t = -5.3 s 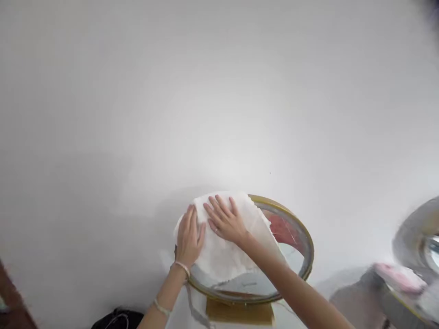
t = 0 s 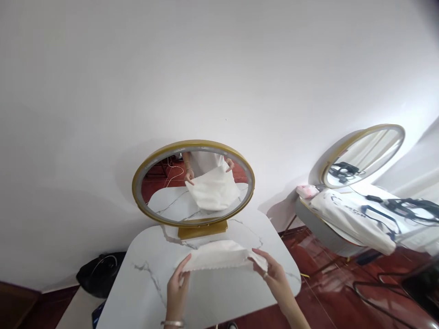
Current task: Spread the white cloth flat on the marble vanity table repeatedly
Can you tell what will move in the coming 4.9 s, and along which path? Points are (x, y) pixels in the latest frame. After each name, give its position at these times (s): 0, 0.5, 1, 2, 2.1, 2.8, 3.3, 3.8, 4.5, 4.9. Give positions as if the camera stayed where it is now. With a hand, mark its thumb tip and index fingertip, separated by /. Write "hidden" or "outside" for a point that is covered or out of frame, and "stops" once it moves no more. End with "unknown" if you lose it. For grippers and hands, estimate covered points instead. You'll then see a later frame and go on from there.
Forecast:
white cloth: (218, 257) (236, 263) (259, 261) (299, 260) (302, 275) (261, 266) (257, 266) (249, 244) (248, 239) (256, 251)
left hand: (190, 269)/(190, 257) (201, 255)/(200, 248) (223, 248)/(221, 245) (244, 269)/(236, 273) (243, 256)/(235, 258) (234, 249)/(234, 240) (239, 236)/(231, 226) (238, 216)/(233, 213) (240, 219)/(238, 213) (238, 241)/(235, 229)
right hand: (258, 269)/(252, 252) (280, 241)/(275, 242) (289, 236)/(287, 238) (354, 246)/(347, 244) (337, 236)/(334, 236) (268, 232)/(265, 224) (254, 236)/(252, 225) (244, 222)/(245, 212) (243, 214)/(241, 209) (260, 241)/(257, 229)

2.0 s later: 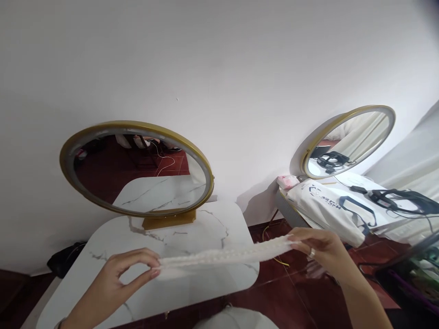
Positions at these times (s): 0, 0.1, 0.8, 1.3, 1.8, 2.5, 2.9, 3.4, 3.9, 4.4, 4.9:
white cloth: (225, 257) (227, 273) (221, 258) (220, 256) (217, 236) (217, 230) (220, 242) (221, 227) (221, 256) (218, 229) (211, 260)
left hand: (159, 266)/(155, 270) (166, 252)/(163, 254) (196, 241)/(199, 231) (208, 227)/(201, 218) (209, 207)/(206, 205) (212, 210)/(212, 204) (204, 233)/(203, 220) (210, 215)/(211, 207) (212, 275)/(212, 256) (211, 238)/(210, 226) (197, 274)/(196, 258)
right hand: (290, 242)/(286, 240) (280, 231)/(279, 230) (234, 224)/(233, 216) (223, 227)/(223, 216) (216, 213)/(220, 203) (216, 206)/(216, 201) (228, 232)/(226, 220) (226, 216)/(225, 207) (228, 274)/(230, 248) (222, 239)/(224, 223) (215, 288)/(212, 263)

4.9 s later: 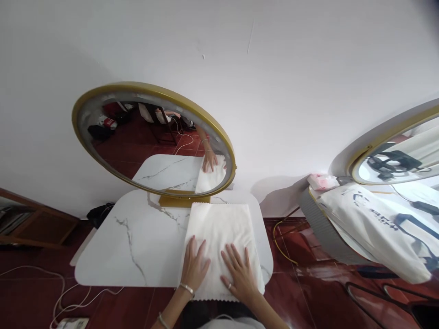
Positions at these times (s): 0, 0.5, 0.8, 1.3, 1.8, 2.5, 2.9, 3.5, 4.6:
white cloth: (219, 248) (217, 247) (217, 249) (176, 248) (193, 242) (140, 252) (139, 245) (145, 224) (137, 229)
left hand: (204, 257)/(205, 242) (198, 215)/(202, 206) (212, 222)/(208, 209) (175, 221)/(174, 208) (192, 279)/(191, 256) (131, 271)/(136, 253) (143, 221)/(144, 209) (145, 199)/(146, 191) (126, 223)/(124, 213)
right hand: (221, 276)/(220, 253) (221, 274)/(220, 251) (221, 240)/(225, 223) (178, 230)/(180, 214) (196, 227)/(197, 214) (149, 235)/(152, 220) (149, 222)/(154, 208) (149, 197)/(158, 190) (144, 207)/(145, 200)

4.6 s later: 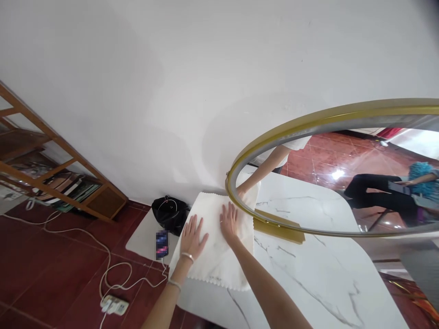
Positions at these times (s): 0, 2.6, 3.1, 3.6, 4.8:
white cloth: (216, 239) hidden hidden outside (408, 173)

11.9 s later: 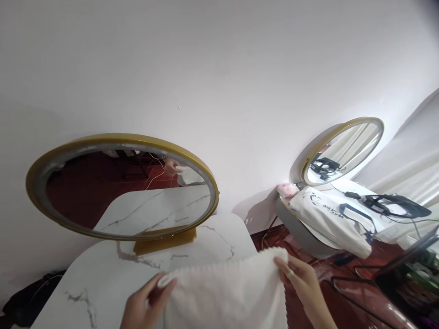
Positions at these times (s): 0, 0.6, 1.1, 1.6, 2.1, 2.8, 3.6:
white cloth: (225, 294) (228, 274) (221, 255) (222, 278) (228, 256) (227, 261) (226, 275)
left hand: (175, 284)/(167, 291) (204, 251)/(203, 236) (208, 226)/(205, 224) (209, 253)/(210, 238) unknown
right hand: (276, 259)/(286, 279) (231, 239)/(232, 227) (213, 225)/(214, 218) (223, 251)/(225, 235) (228, 223)/(229, 214) (235, 251)/(236, 237) (241, 289)/(243, 264)

